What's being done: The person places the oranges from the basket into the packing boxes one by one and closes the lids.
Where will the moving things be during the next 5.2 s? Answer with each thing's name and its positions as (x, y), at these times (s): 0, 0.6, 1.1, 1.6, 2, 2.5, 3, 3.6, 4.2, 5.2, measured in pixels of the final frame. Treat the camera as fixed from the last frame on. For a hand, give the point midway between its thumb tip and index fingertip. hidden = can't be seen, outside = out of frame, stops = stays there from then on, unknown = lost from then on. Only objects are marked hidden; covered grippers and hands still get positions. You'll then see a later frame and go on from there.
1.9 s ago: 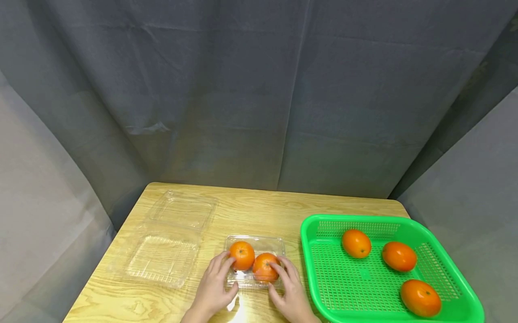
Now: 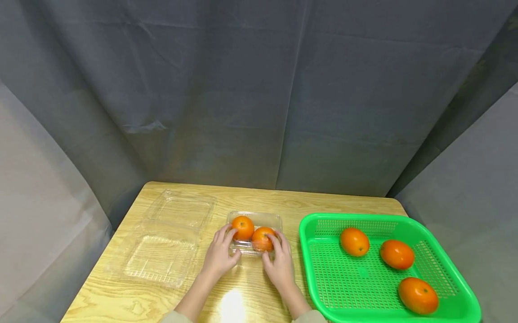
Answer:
closed clear plastic box with two oranges: (253, 234) (254, 222) (254, 214) (255, 207) (256, 203) stops
left hand: (247, 237) (247, 226) (248, 216) (249, 209) (250, 205) (250, 202) (250, 203) (249, 204) (241, 211) (165, 219)
right hand: (274, 241) (274, 229) (274, 219) (274, 212) (275, 208) (276, 205) (276, 204) (276, 205) (269, 210) (233, 219)

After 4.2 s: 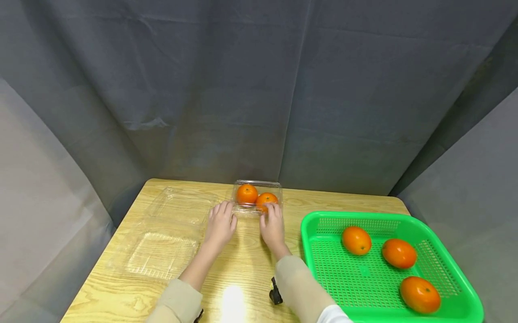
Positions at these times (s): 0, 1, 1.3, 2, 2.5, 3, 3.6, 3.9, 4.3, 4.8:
open clear plastic clamshell box: (172, 233) (172, 233) (172, 233) (172, 233) (172, 234) (173, 234) (178, 233) (181, 233) (188, 232) (197, 230)
left hand: (242, 208) (166, 217) (149, 224) (137, 239) (135, 245) (137, 249) (144, 251) (147, 252) (154, 252) (164, 252)
right hand: (270, 208) (234, 217) (226, 219) (217, 226) (212, 229) (212, 228) (218, 225) (221, 224) (227, 223) (235, 223)

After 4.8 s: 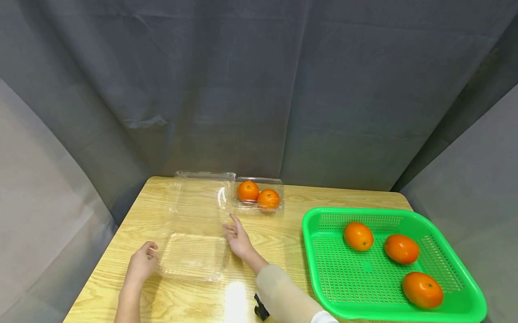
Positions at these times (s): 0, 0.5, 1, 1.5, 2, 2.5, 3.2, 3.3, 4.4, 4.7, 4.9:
open clear plastic clamshell box: (198, 228) (210, 226) (222, 224) (231, 224) (239, 223) (247, 223) (251, 223) stops
left hand: (167, 249) (180, 248) (193, 246) (203, 247) (212, 246) (219, 246) (222, 243) stops
right hand: (237, 220) (248, 219) (260, 219) (268, 219) (276, 220) (284, 221) (288, 221) (288, 221) (282, 218) (283, 213) (291, 211)

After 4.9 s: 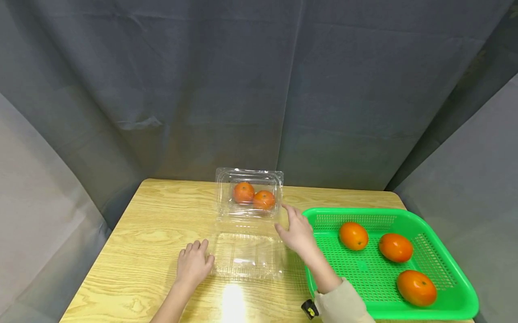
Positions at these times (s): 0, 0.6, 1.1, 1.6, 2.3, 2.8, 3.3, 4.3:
orange: (354, 236) (354, 236) (354, 236) (354, 236) (353, 235) (353, 234) (352, 233) (330, 210)
right hand: (287, 212) (327, 209) (345, 217) (352, 222) (353, 228) (353, 228) (352, 225) (332, 206)

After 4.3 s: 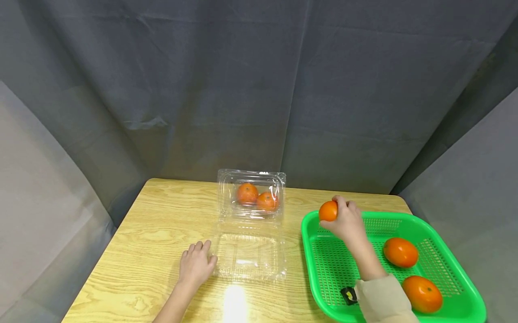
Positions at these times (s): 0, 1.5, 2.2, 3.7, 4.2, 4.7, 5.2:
orange: (332, 213) (252, 225) (234, 235) (229, 238) stops
right hand: (334, 209) (254, 223) (236, 233) (231, 237) (231, 236) (240, 228) (264, 219)

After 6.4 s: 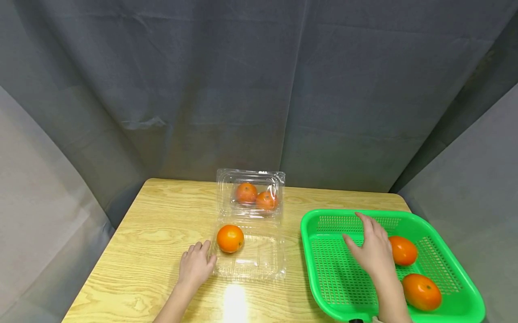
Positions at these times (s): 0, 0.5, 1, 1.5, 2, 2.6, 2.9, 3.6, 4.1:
orange: (422, 293) (422, 293) (422, 293) (422, 293) (418, 292) (418, 290) (418, 290) (412, 277) (401, 259)
right hand: (355, 223) (391, 235) (406, 253) (404, 263) (407, 273) (413, 275) (413, 275) (409, 266) (400, 252)

